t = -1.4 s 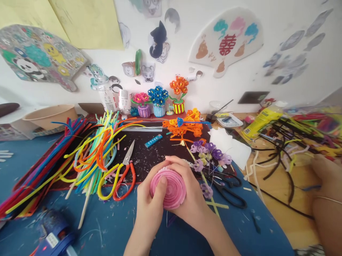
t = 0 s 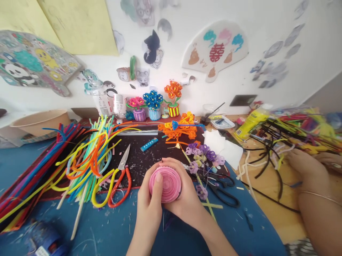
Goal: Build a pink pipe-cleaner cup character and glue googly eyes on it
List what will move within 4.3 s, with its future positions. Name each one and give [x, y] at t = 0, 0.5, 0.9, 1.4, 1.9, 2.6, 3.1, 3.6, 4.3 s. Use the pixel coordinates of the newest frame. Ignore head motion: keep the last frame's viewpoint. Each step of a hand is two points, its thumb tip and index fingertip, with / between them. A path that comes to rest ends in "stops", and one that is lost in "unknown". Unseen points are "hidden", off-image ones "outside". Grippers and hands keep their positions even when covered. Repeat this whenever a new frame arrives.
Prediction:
pink pipe-cleaner cup: [165, 184] [164, 187] [166, 187] [164, 191] [161, 185] [167, 184] [161, 188] [164, 191] [164, 190]
left hand: [161, 173]/[161, 165] [161, 176]/[161, 175] [169, 179]/[163, 170] [166, 181]/[161, 174] [164, 175]/[159, 170] [162, 177]/[160, 167] [156, 177]/[158, 167] [160, 181]/[162, 169] [159, 180]/[163, 168]
right hand: [161, 198]/[162, 168] [164, 200]/[157, 173] [170, 197]/[158, 177] [168, 200]/[155, 182] [169, 183]/[165, 164] [172, 176]/[167, 167] [168, 181]/[165, 170] [168, 184]/[163, 171] [168, 183]/[167, 173]

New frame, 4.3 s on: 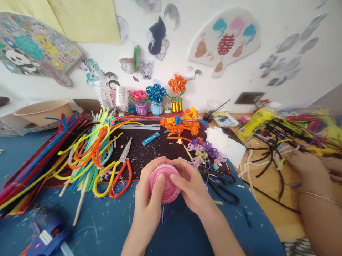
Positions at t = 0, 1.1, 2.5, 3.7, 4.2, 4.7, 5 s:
pink pipe-cleaner cup: [165, 183] [165, 177] [140, 210] [148, 199] [147, 198] [147, 199] [149, 198]
left hand: [160, 174]/[164, 162] [150, 168]/[156, 155] [124, 236]/[123, 192] [127, 228]/[128, 216] [131, 224]/[139, 226] [136, 222]/[142, 223] [131, 224]/[137, 226]
right hand: [169, 177]/[169, 167] [154, 198]/[160, 164] [126, 234]/[141, 181] [135, 225]/[147, 177] [134, 225]/[145, 179] [134, 225]/[144, 180] [137, 220]/[148, 178]

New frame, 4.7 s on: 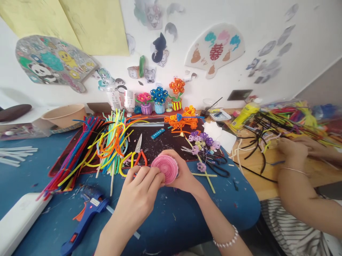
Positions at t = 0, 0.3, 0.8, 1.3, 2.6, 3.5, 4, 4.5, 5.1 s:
pink pipe-cleaner cup: [165, 169] [166, 168] [168, 167] [168, 167] [165, 173] [156, 178] [153, 181] [159, 174] [162, 173]
left hand: [162, 179]/[164, 180] [160, 178]/[163, 178] [156, 182]/[165, 182] [155, 185]/[165, 184] [159, 174]/[155, 163] [145, 182]/[145, 171] [149, 192]/[144, 162] [153, 185]/[150, 160] [161, 186]/[151, 167]
right hand: [158, 185]/[162, 157] [160, 183]/[164, 155] [160, 184]/[165, 154] [162, 184]/[166, 153] [174, 171]/[167, 155] [153, 193]/[159, 159] [159, 213]/[151, 164] [171, 175]/[160, 157] [169, 175]/[161, 163]

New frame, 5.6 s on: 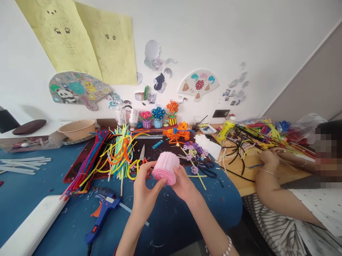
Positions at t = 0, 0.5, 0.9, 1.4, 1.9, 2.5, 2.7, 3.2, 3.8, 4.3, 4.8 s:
pink pipe-cleaner cup: [166, 168] [163, 168] [165, 169] [169, 172] [168, 176] [167, 176] [166, 178] [167, 176] [172, 177] [178, 167] [175, 170]
left hand: [164, 177]/[157, 165] [168, 177]/[156, 164] [168, 177]/[158, 165] [169, 177]/[164, 165] [168, 175]/[163, 168] [168, 174]/[164, 169] [167, 173]/[163, 170] [160, 169]/[162, 167] [166, 170]/[165, 171] [134, 188]/[132, 185] [164, 182]/[161, 174]
right hand: [173, 167]/[166, 164] [170, 166]/[163, 164] [170, 168]/[159, 160] [170, 165]/[163, 161] [169, 163]/[163, 164] [169, 164]/[162, 165] [168, 165]/[161, 166] [169, 163]/[164, 168] [174, 163]/[169, 166] [185, 159]/[177, 159] unknown

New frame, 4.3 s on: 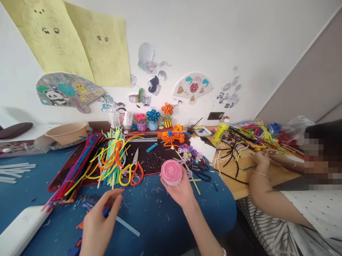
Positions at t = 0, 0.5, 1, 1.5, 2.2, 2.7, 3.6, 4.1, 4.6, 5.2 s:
pink pipe-cleaner cup: [172, 172] [167, 175] [162, 180] [159, 177] [157, 178] [157, 178] [158, 177] [158, 177] [159, 176] [164, 177]
left hand: [124, 196]/[123, 193] [155, 189]/[153, 180] [155, 188]/[150, 187] [152, 187]/[156, 186] [151, 188]/[154, 189] [150, 188]/[154, 188] [152, 188]/[156, 189] [150, 189]/[159, 185] [149, 197]/[164, 187] [146, 190]/[145, 199]

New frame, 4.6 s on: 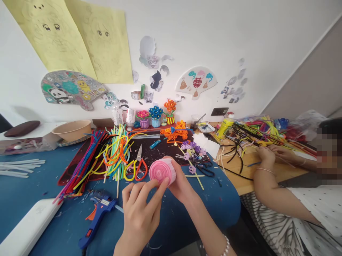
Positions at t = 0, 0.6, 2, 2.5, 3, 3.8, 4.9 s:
pink pipe-cleaner cup: [162, 172] [167, 173] [164, 174] [173, 144] [165, 159] [166, 158] [173, 160]
left hand: [153, 191]/[168, 182] [150, 185]/[149, 193] [148, 175]/[147, 182] [167, 209]/[162, 213] [163, 166]/[157, 154] [160, 170]/[155, 157] [158, 182]/[157, 177]
right hand: [171, 159]/[164, 160] [175, 158]/[165, 161] [171, 160]/[162, 163] [170, 141]/[164, 137] [167, 137]/[164, 147] [172, 152]/[159, 154] [185, 158]/[163, 160]

